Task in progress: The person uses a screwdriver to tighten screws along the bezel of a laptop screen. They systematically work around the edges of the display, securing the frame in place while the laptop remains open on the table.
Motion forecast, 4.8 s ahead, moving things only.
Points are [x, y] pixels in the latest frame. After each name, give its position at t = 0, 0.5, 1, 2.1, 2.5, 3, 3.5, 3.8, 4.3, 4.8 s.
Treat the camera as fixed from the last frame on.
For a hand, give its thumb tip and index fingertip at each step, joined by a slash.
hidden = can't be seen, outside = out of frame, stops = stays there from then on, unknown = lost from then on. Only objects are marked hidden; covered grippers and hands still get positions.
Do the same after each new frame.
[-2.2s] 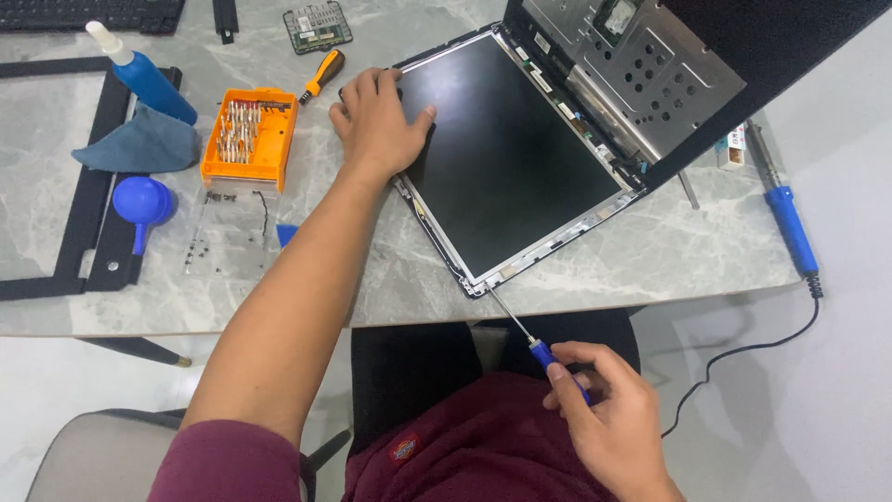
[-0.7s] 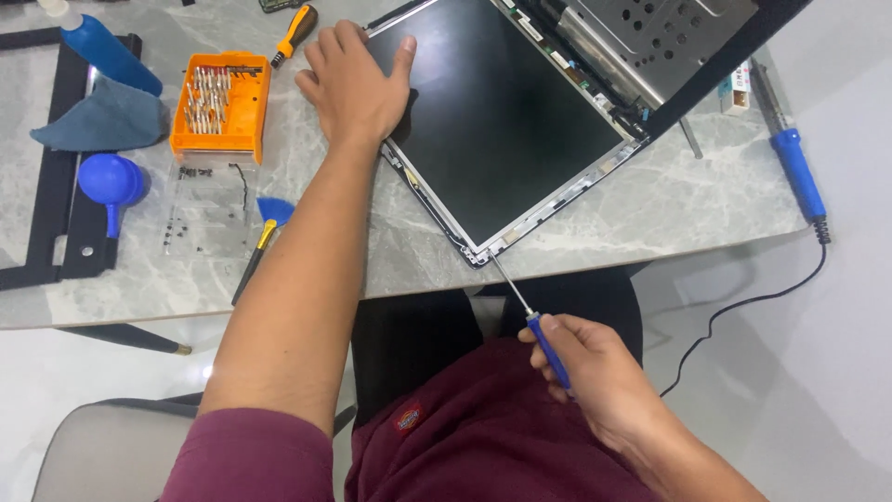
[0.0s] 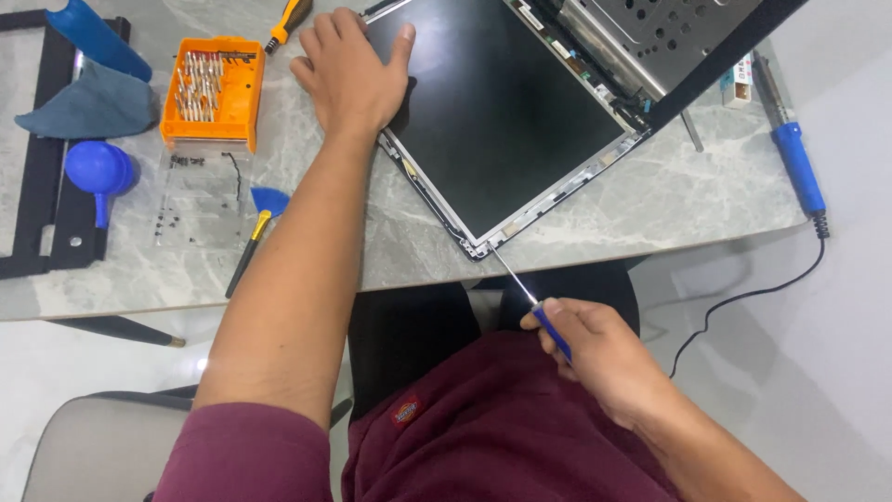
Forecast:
blue-handled screwdriver: [538, 310] [541, 308] [543, 318] [533, 301] [524, 303] [527, 303] [521, 301] [520, 304] [519, 303] [524, 294]
left hand: [405, 28]/[364, 35] [407, 29]/[364, 36] [412, 48]/[366, 29] [606, 176]/[630, 113] [604, 176]/[628, 124] [610, 167]/[616, 132] [614, 167]/[614, 131] stops
right hand: [549, 299]/[521, 330] [549, 295]/[531, 331] [528, 309]/[543, 334] [531, 303]/[525, 310] [524, 302]/[523, 314] [512, 313]/[521, 309] [496, 314]/[518, 312] [511, 313]/[507, 308] [501, 294]/[511, 304] [525, 285]/[505, 296]

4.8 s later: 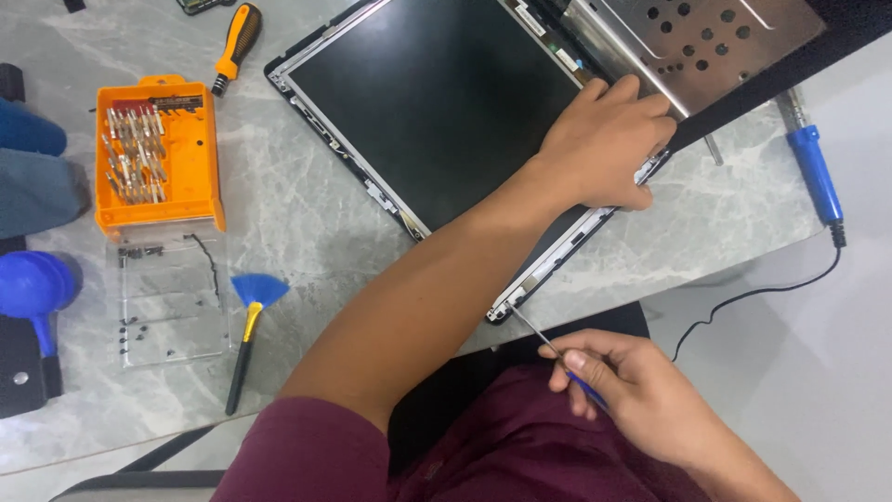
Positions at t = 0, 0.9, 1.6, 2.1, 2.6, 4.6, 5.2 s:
blue-handled screwdriver: [563, 361] [606, 340] [638, 273] [647, 151] [621, 107] hidden [615, 283]
left hand: [640, 191]/[641, 157] [678, 154]/[680, 118] [535, 349]/[503, 313] [521, 321]/[494, 319] [516, 313]/[492, 312] [520, 319]/[478, 309] [523, 328]/[481, 302]
right hand: [565, 354]/[540, 360] [573, 349]/[568, 331] [629, 298]/[604, 227] [610, 166]/[618, 111] [586, 122]/[596, 71] unknown

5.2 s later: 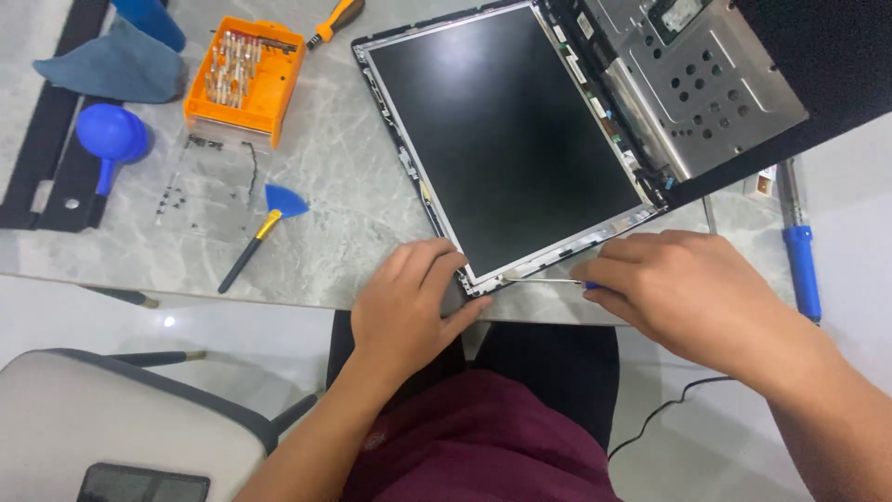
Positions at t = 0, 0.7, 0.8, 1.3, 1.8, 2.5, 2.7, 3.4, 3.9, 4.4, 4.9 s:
blue-handled screwdriver: [583, 283] [590, 283] [588, 279] [567, 292] [561, 299] [565, 306] [566, 307] [712, 266] outside outside outside
left hand: [491, 295]/[462, 261] [492, 302]/[471, 269] [490, 299]/[475, 272] [472, 277]/[473, 268] [466, 278]/[458, 277] [474, 285]/[469, 285] [475, 285]/[470, 288] [496, 155]/[485, 88] outside [516, 31]/[472, 5] [504, 43]/[457, 16]
right hand: [592, 296]/[582, 276] [600, 300]/[584, 274] [594, 301]/[582, 274] [571, 314]/[557, 284] [565, 321]/[551, 292] [569, 331]/[553, 297] [570, 331]/[554, 298] [713, 289]/[708, 258] outside outside outside

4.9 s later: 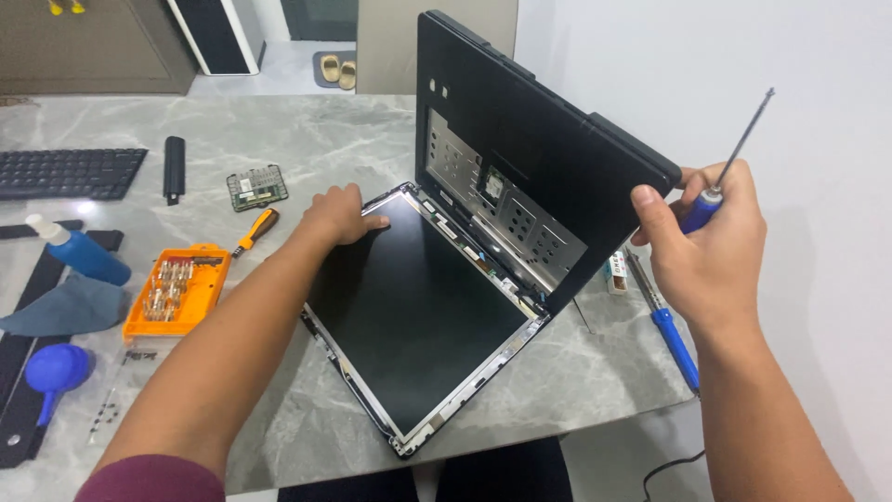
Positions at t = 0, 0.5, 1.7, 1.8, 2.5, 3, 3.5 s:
blue-handled screwdriver: [715, 191] [713, 183] [611, 76] [600, 75] [606, 284] [626, 332] [572, 471]
open black laptop: [461, 257] [461, 255] [430, 256] [425, 256] [419, 268] [420, 271] [410, 293]
left hand: [389, 218]/[352, 205] [384, 209]/[370, 201] [342, 257]/[332, 217] [338, 268]/[324, 230] [333, 279]/[316, 233] [323, 260]/[310, 235] [313, 305]/[306, 274]
right hand: [643, 188]/[690, 204] [648, 181]/[690, 196] [573, 81]/[596, 94] [562, 80]/[587, 94] [576, 287]/[593, 299] [591, 349]/[612, 345] [525, 468]/[557, 482]

